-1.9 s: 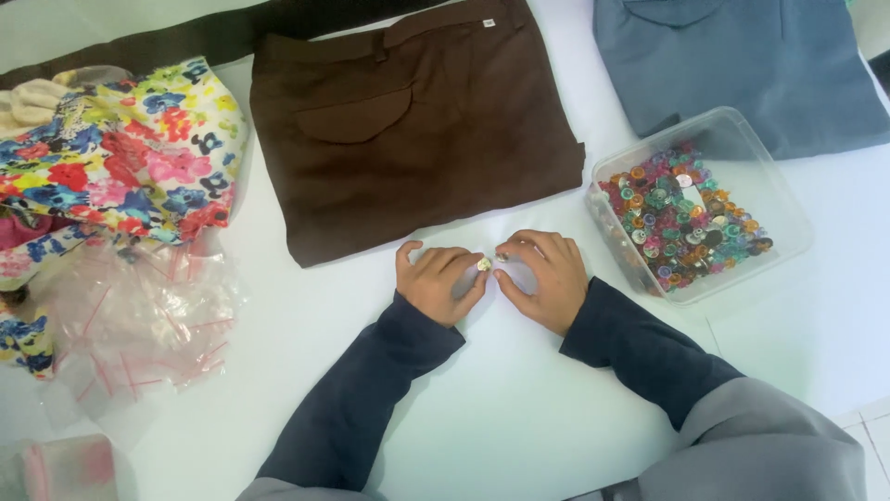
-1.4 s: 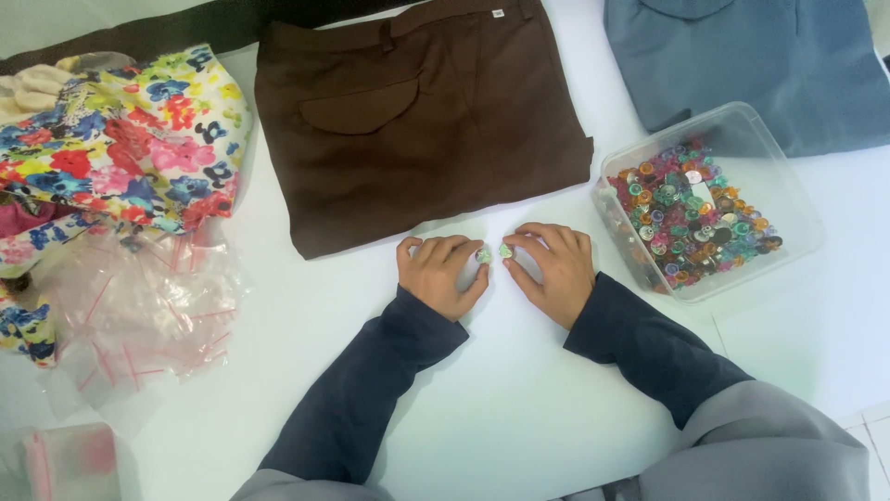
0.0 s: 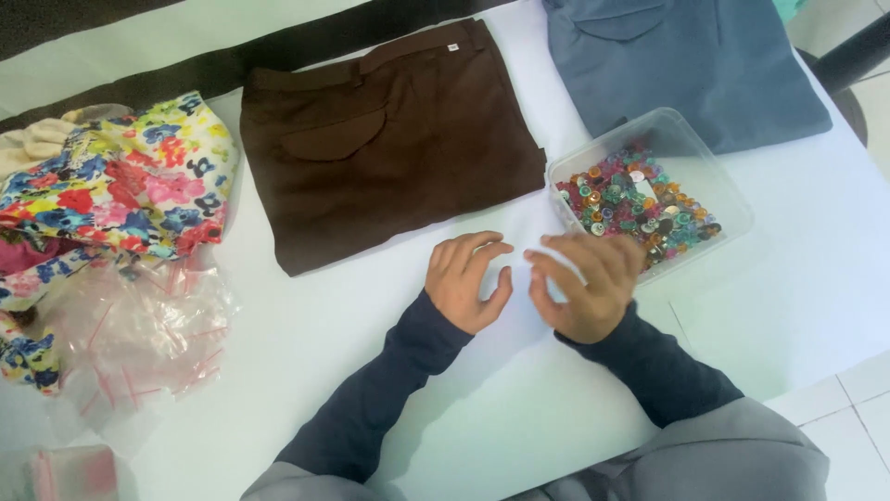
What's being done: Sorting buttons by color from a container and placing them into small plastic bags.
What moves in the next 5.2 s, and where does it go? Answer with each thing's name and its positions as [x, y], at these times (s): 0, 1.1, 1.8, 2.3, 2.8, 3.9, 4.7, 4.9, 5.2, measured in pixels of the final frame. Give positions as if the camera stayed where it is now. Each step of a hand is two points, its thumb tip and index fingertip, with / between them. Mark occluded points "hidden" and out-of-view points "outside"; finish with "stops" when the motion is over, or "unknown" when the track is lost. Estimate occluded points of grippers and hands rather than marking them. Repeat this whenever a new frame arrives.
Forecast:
pale green shiny button: hidden [603, 210] [572, 231] [451, 296] [422, 274] stops
left hand: [506, 268]/[511, 248] [597, 218]/[593, 212] [574, 241]/[577, 220] [452, 300]/[450, 291] [424, 283]/[420, 269] stops
right hand: [535, 265]/[533, 257] [614, 205]/[612, 214] [575, 230]/[582, 217] [458, 294]/[455, 284] [457, 275]/[456, 248] [460, 272]/[456, 247] [472, 264]/[471, 249] stops

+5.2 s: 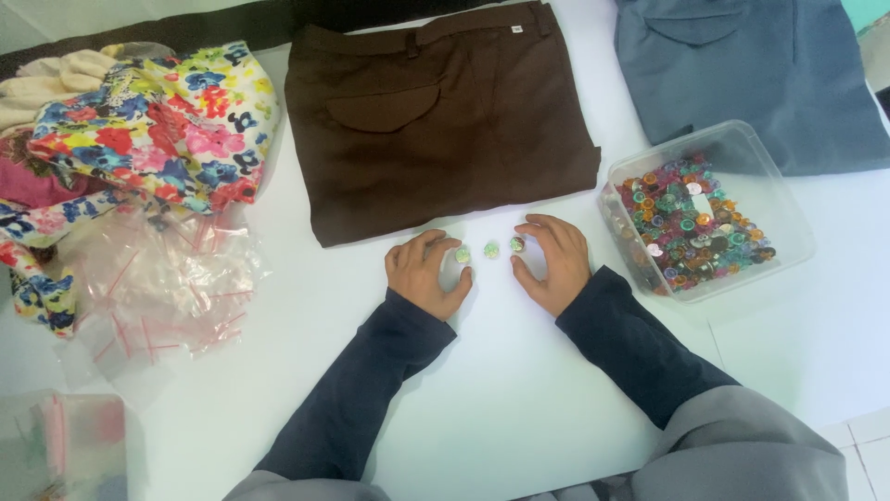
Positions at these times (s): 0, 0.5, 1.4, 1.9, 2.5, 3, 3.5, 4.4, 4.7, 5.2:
pale green shiny button: hidden hidden hidden [658, 233] [452, 284] [439, 266] [435, 266] stops
left hand: [468, 270]/[458, 246] [513, 280]/[522, 263] [643, 243]/[633, 243] [649, 237]/[648, 234] [450, 289]/[445, 290] [433, 271]/[424, 278] [439, 271]/[441, 261] [435, 273]/[432, 259] stops
right hand: [515, 257]/[517, 232] [620, 240]/[614, 225] [655, 248]/[652, 241] [657, 234]/[663, 228] [458, 285]/[456, 283] [459, 268]/[457, 254] [461, 268]/[459, 259] [467, 269]/[465, 257] [489, 261]/[489, 241] [496, 267]/[502, 237]

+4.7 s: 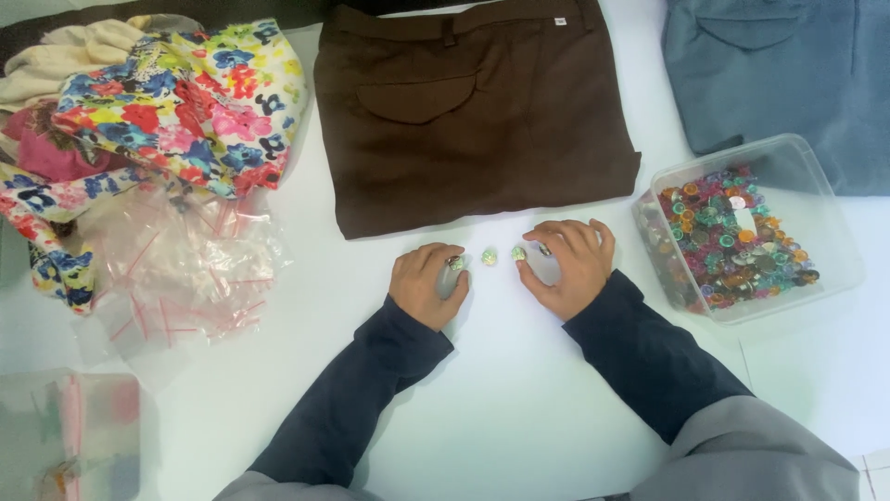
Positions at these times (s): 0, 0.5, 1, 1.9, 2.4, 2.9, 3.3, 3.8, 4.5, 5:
pale green shiny button: hidden hidden hidden hidden hidden [729, 227] [702, 257] [532, 316] [432, 271] [419, 261]
left hand: [465, 272]/[461, 253] [462, 271]/[459, 250] [490, 290]/[498, 276] [676, 249]/[679, 213] [687, 239]/[696, 223] [726, 237]/[733, 221] [697, 262]/[713, 257] [531, 320]/[539, 321] [426, 273]/[429, 267] [414, 263]/[414, 253]
right hand: [520, 259]/[523, 239] [527, 266]/[535, 236] [561, 291]/[568, 274] [708, 257]/[737, 210] [714, 246]/[718, 241] [736, 223]/[734, 235] [708, 253]/[707, 255] [536, 322]/[534, 318] [454, 284]/[452, 276] [454, 281]/[449, 258]

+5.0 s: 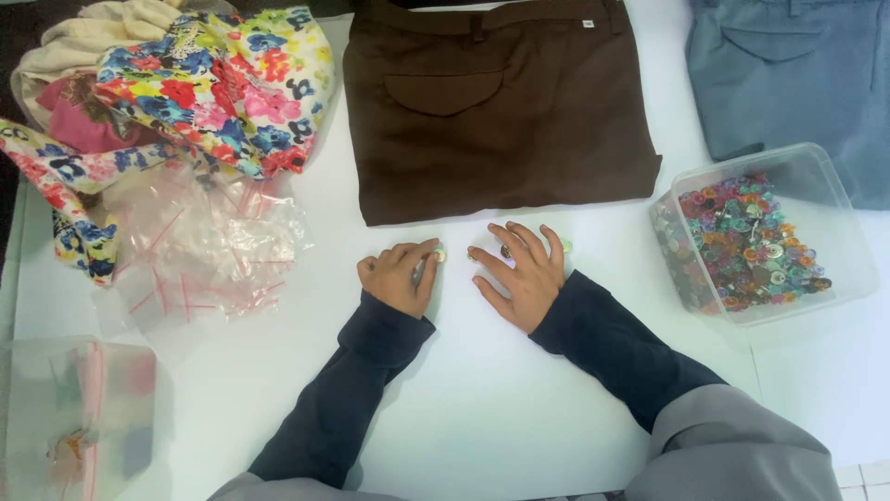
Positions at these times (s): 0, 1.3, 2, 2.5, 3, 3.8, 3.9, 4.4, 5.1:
left hand: [435, 256]/[434, 247] [445, 266]/[435, 248] [452, 273]/[440, 246] [578, 334]/[589, 314] [713, 259]/[688, 255] [720, 220]/[737, 196] [721, 221]/[755, 178] [699, 259]/[699, 242] [695, 251]/[706, 231]
right hand: [474, 275]/[471, 253] [533, 258]/[545, 229] [539, 256]/[556, 220] [638, 281]/[660, 264] [714, 262]/[746, 209] [759, 237]/[763, 222] [765, 238]/[774, 219] [772, 247]/[773, 234] [722, 261]/[728, 250]

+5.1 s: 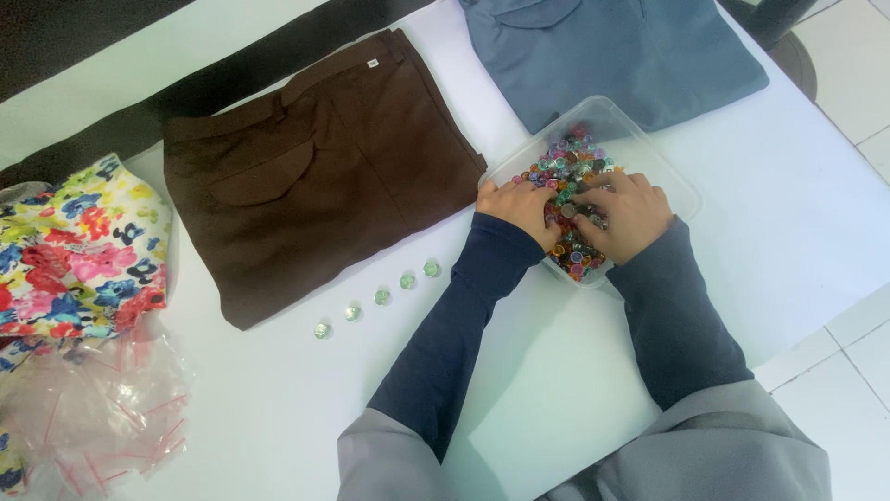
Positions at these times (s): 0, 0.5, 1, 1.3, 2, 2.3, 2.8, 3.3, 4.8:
pale green shiny button: hidden [578, 183] [577, 191] [568, 200] [427, 322] [415, 314] [412, 314] hidden [413, 310]
left hand: [548, 221]/[552, 198] [557, 202]/[563, 177] [568, 196]/[568, 187] [560, 203]/[564, 196] [418, 327]/[415, 325] [410, 318]/[408, 314] [407, 321]/[403, 313] [464, 311]/[468, 295] [561, 221]/[558, 212]
right hand: [578, 219]/[581, 206] [584, 187]/[580, 181] [581, 199]/[585, 179] [571, 203]/[574, 193] [431, 329]/[425, 326] [418, 317]/[411, 315] [421, 322]/[412, 316] [480, 301]/[474, 295] [586, 212]/[585, 195]

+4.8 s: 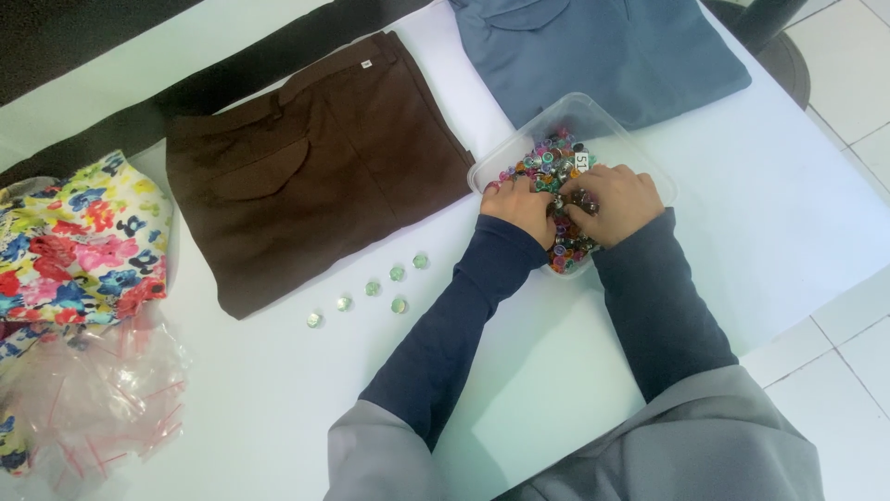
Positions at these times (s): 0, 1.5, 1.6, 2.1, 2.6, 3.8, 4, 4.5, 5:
pale green shiny button: hidden hidden hidden [571, 173] [574, 177] [550, 180] [521, 216] [381, 321] [367, 315]
left hand: [546, 216]/[544, 208] [550, 206]/[542, 169] [546, 196]/[537, 163] [548, 189]/[549, 156] [562, 183]/[558, 180] [543, 186]/[552, 170] [518, 224]/[524, 208] [383, 331]/[377, 325] [368, 322]/[362, 326]
right hand: [571, 207]/[570, 191] [593, 159]/[581, 143] [573, 181]/[556, 154] [568, 182]/[568, 165] [563, 181]/[562, 160] [564, 188]/[559, 144] [527, 218]/[517, 198] [399, 320]/[387, 299] [404, 310]/[396, 299]

